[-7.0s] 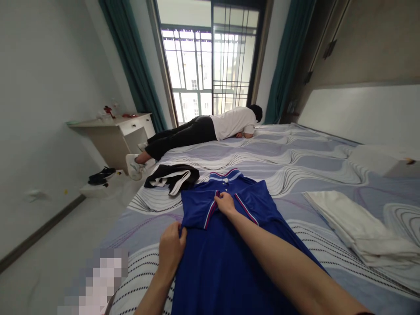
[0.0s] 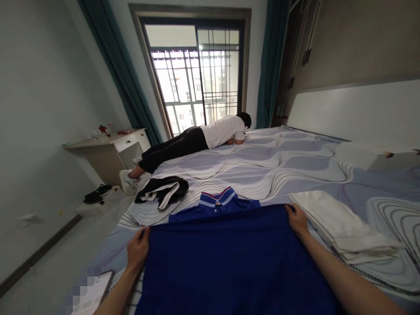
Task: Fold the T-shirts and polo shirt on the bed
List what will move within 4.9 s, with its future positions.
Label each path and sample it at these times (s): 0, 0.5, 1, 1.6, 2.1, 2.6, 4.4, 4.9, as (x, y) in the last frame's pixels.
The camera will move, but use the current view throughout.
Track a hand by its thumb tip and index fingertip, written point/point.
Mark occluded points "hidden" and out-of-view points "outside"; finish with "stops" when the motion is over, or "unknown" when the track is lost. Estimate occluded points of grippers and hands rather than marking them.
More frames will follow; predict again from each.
blue polo shirt: (226, 258) (221, 244) (220, 245) (221, 243) (229, 278) (223, 266) (229, 310) (228, 284)
left hand: (150, 228)/(150, 229) (161, 200)/(161, 202) (159, 210)/(158, 212) (154, 277)/(154, 293) (192, 294)/(193, 268) (203, 224)/(200, 212) unknown
right hand: (284, 205)/(282, 205) (267, 186)/(267, 187) (272, 195)/(272, 191) (305, 251)/(304, 261) (261, 281)/(262, 251) (233, 217)/(236, 205) outside/(364, 310) (267, 230)/(266, 218)

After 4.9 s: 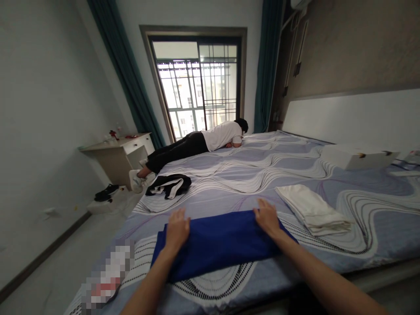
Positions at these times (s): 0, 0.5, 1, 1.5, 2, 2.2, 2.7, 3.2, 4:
blue polo shirt: (220, 242) (220, 243) (220, 242) (220, 242) (227, 237) (236, 230) (251, 230) (252, 230) (239, 248)
left hand: (188, 219)/(187, 211) (191, 231)/(189, 221) (169, 240)/(167, 229) (152, 246)/(154, 238) (146, 246)/(150, 239) (149, 245)/(151, 237) (179, 243)/(173, 234) (230, 250)/(225, 230) (200, 267)/(208, 246)
right hand: (252, 211)/(253, 203) (241, 220)/(244, 210) (266, 215)/(270, 206) (193, 288)/(190, 254) (177, 250)/(175, 242) (209, 212)/(205, 215) (275, 233)/(276, 230) (271, 233)/(272, 229) (265, 256)/(265, 249)

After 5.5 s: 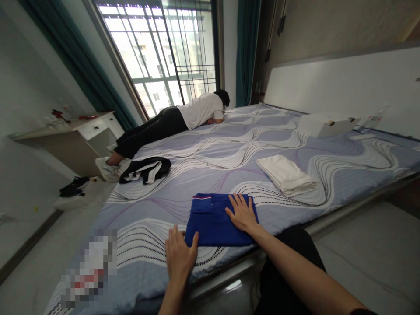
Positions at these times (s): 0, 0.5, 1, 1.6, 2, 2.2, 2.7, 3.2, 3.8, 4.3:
blue polo shirt: (220, 220) (227, 232) (283, 201) (297, 172) (285, 179) (286, 179) (287, 177) stops
left hand: (194, 230)/(185, 228) (203, 232)/(196, 228) (275, 224)/(276, 224) (296, 175)/(295, 174) (285, 179)/(286, 183) (288, 186)/(290, 194) (217, 216)/(214, 202) (212, 214)/(207, 201) (163, 183)/(157, 182) (162, 178)/(160, 178)
right hand: (227, 207)/(230, 195) (194, 223)/(203, 221) (305, 162)/(300, 176) (274, 138)/(277, 143) (262, 153)/(264, 158) (262, 152)/(265, 158) (264, 154)/(264, 155) (217, 207)/(216, 195) (216, 204)/(217, 192) (212, 199)/(214, 188)

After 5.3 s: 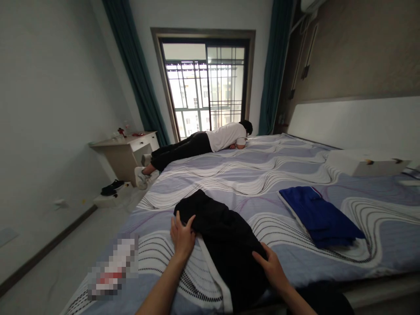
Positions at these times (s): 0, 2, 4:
black T-shirt with red print: (226, 245) (231, 271) (219, 225)
left hand: (191, 229)/(194, 217) (173, 220)/(174, 218) unknown
right hand: (253, 250)/(250, 244) (259, 178)/(247, 197) (244, 161)/(248, 161)

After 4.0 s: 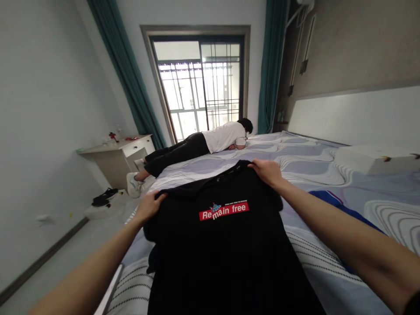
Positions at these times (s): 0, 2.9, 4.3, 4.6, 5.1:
black T-shirt with red print: (223, 245) (228, 249) (221, 253) (232, 261) (231, 255)
right hand: (250, 166)/(254, 165) (271, 200)/(273, 201) (259, 230)/(256, 224) (260, 230)/(257, 224) (261, 221)/(257, 222)

